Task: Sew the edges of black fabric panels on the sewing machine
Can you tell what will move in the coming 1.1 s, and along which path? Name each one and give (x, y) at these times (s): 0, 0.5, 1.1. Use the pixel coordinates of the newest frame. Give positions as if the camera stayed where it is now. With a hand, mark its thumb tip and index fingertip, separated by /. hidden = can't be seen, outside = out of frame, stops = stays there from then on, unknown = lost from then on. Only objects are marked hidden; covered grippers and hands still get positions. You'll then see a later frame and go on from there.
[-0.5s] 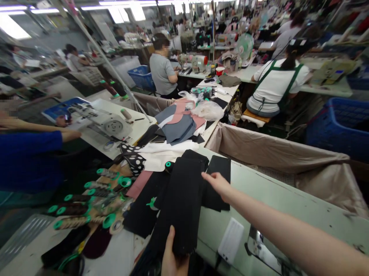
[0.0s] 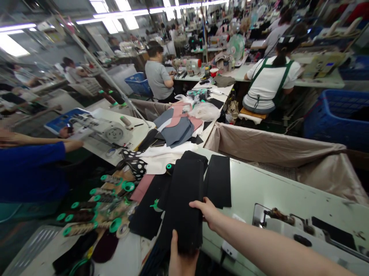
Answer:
stack of black fabric panels: (186, 205) (194, 211) (245, 227)
right hand: (192, 205)/(197, 200) (202, 208)/(201, 193) (284, 230)/(257, 196)

